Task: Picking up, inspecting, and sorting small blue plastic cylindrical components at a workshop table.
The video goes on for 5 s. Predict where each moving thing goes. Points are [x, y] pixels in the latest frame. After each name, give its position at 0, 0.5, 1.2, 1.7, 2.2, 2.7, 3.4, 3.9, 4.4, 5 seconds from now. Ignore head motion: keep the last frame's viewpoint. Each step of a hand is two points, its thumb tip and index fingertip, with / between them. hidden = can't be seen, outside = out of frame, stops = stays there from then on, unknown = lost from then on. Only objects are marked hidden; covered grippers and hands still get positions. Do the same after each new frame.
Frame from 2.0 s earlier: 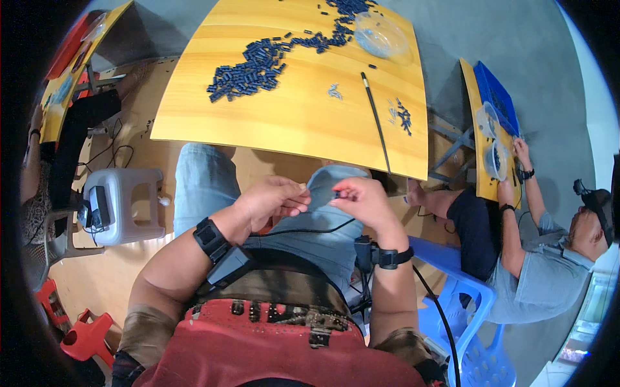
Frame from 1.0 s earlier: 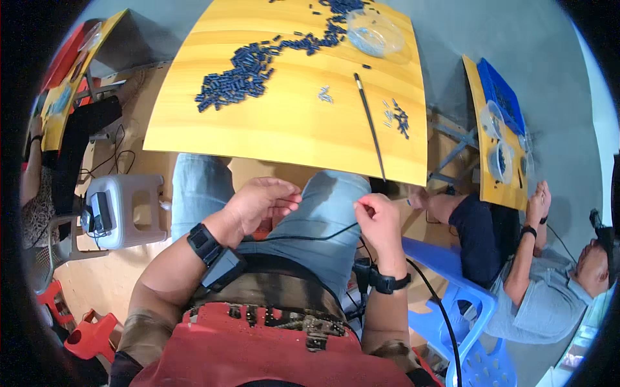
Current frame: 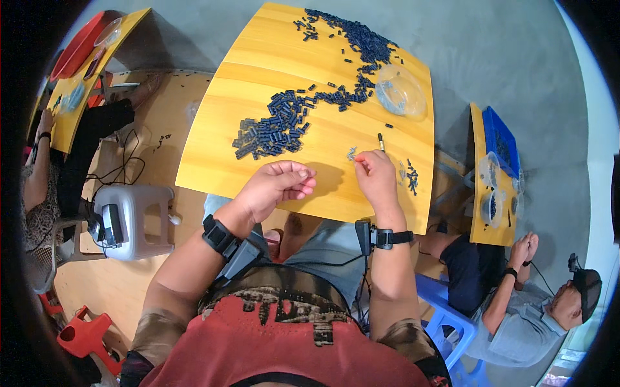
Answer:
tiny silver metal spring: hidden [350, 158] [352, 173] stops
dark blue plastic cylinder: hidden hidden hidden hidden hidden hidden hidden [345, 138] [336, 134] [330, 139]
right hand: [358, 165]/[359, 162] [354, 166]/[356, 164] [360, 180]/[363, 175] [357, 174]/[358, 171] [349, 136]/[352, 132] [347, 111]/[346, 110] [349, 133]/[346, 128] [353, 142]/[348, 134] [349, 142]/[344, 131] [334, 144]/[334, 140]

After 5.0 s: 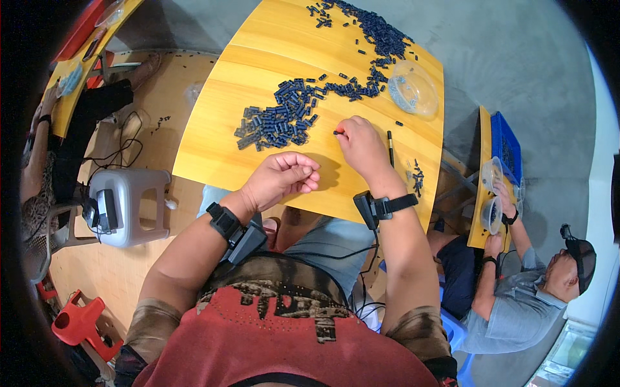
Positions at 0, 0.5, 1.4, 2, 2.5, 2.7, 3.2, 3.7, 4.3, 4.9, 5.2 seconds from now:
tiny silver metal spring: [358, 168] [358, 168] [358, 168] [358, 168] [358, 168] [358, 168] [357, 168] [340, 202] [334, 219] [325, 211] hidden
dark blue plastic cylinder: [337, 133] [334, 153] [327, 198] [323, 199] [323, 193] [320, 192] [320, 192] [324, 199] [328, 211] [321, 207] [319, 206]
left hand: [306, 170]/[315, 169] [316, 183]/[318, 176] [318, 197]/[320, 190] [314, 197]/[316, 192] [315, 195]/[317, 197] [314, 194]/[317, 196] [314, 195]/[317, 197] [319, 206]/[321, 202] [321, 217]/[322, 211] [318, 212]/[318, 211] [311, 202]/[317, 202]
right hand: [341, 138]/[342, 134] [324, 191]/[324, 184] [328, 208]/[330, 197] [322, 211]/[326, 197] [353, 195]/[356, 186] [364, 180]/[365, 175] [361, 172]/[362, 171] [345, 204]/[348, 201] [340, 220]/[343, 216] [330, 215]/[331, 208] [320, 220]/[322, 206]

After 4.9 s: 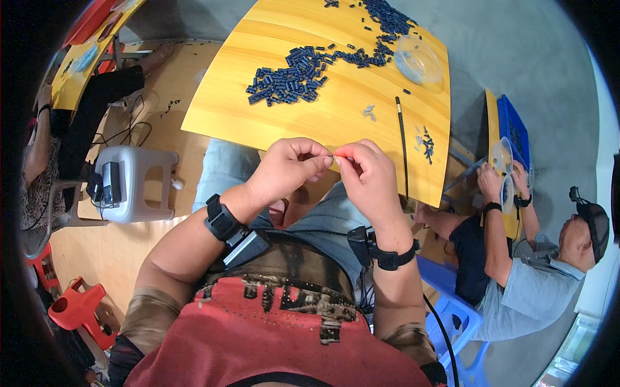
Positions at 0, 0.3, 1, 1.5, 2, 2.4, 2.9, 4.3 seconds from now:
dark blue plastic cylinder: [330, 158] [329, 157] [331, 156] [329, 146] [327, 138] [325, 131] [323, 139] [324, 136]
small dark blue plastic insert: hidden hidden hidden hidden hidden hidden [359, 70] [338, 83]
left hand: [327, 163]/[327, 165] [321, 154]/[326, 156] [322, 154]/[330, 159] [323, 154]/[330, 158] [325, 149]/[329, 153] [318, 130]/[321, 134] [317, 140]/[319, 144] [320, 140]/[322, 142]
right hand: [340, 164]/[341, 158] [330, 171]/[332, 155] [331, 167]/[335, 153] [331, 167]/[335, 153] [334, 159]/[336, 147] [356, 126]/[360, 119] [365, 72]/[365, 70] [344, 87]/[339, 82]

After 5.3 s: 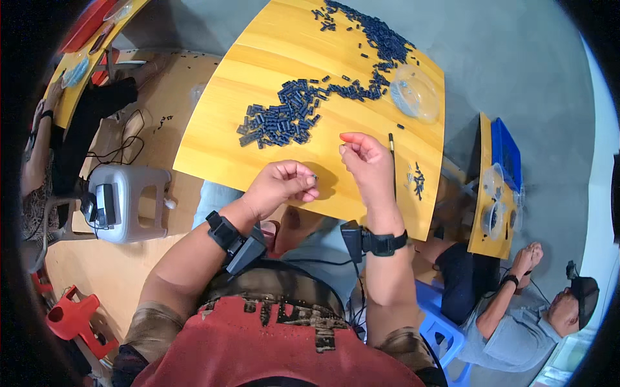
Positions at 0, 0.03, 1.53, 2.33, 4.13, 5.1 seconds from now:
dark blue plastic cylinder: [315, 178] [315, 177] [320, 226] [315, 226] stops
small dark blue plastic insert: [344, 144] [346, 149] [324, 223] [317, 224] [310, 220] [314, 218]
left hand: [310, 180]/[313, 182] [308, 179]/[311, 180] [315, 231]/[317, 229] [311, 232]/[311, 228] [305, 231]/[306, 228] [307, 224]/[308, 225]
right hand: [341, 150]/[341, 146] [341, 154]/[341, 150] [326, 226]/[328, 219] [320, 229]/[321, 224] [314, 225]/[314, 220] [317, 225]/[317, 217]

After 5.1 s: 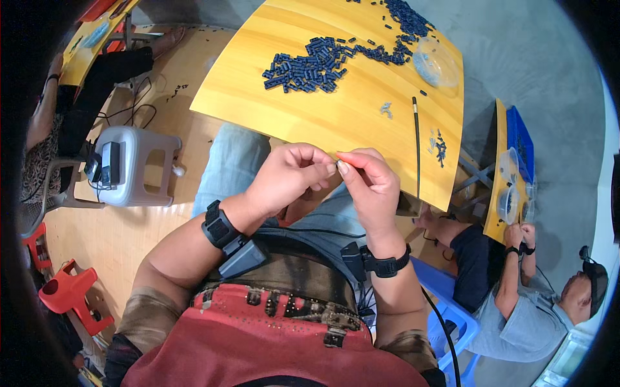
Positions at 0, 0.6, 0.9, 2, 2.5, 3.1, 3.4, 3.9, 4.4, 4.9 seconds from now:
left hand: [330, 168]/[330, 171] [331, 169]/[335, 176] [330, 172]/[334, 180] [328, 167]/[334, 173] [330, 168]/[335, 174] [339, 175]/[345, 184] [342, 196]/[344, 202] [339, 185]/[343, 192] [340, 159]/[345, 169] [319, 127]/[322, 139]
right hand: [341, 169]/[341, 160] [331, 188]/[342, 161] [331, 189]/[338, 163] [336, 178]/[347, 175] [336, 178]/[346, 176] [340, 189]/[348, 176] [384, 220]/[390, 214] [395, 216]/[399, 217] [374, 155]/[378, 144] [352, 81]/[350, 75]

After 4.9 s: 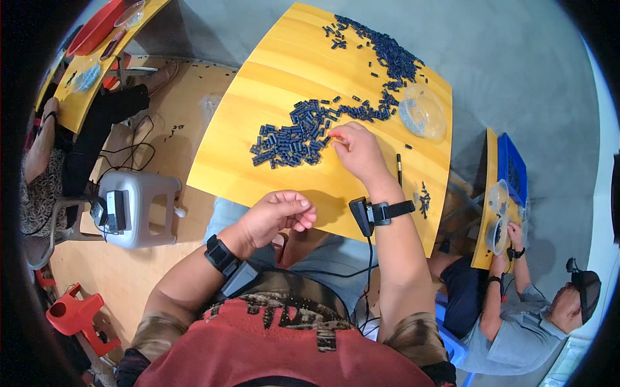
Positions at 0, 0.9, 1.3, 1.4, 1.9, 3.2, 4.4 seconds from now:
dark blue plastic cylinder: [326, 140] [336, 148] [333, 171] [333, 178] [329, 212] [333, 215] [322, 195]
left hand: [303, 203]/[307, 213] [308, 199]/[313, 206] [321, 198]/[322, 196] [322, 200]/[324, 198] [319, 207]/[325, 195] [327, 222]/[329, 219] [320, 198]/[319, 202]
right hand: [335, 145]/[333, 138] [337, 154]/[340, 151] [328, 208]/[332, 202] [329, 206]/[333, 201] [326, 219]/[332, 211] [329, 227]/[335, 215] [377, 192]/[379, 190]

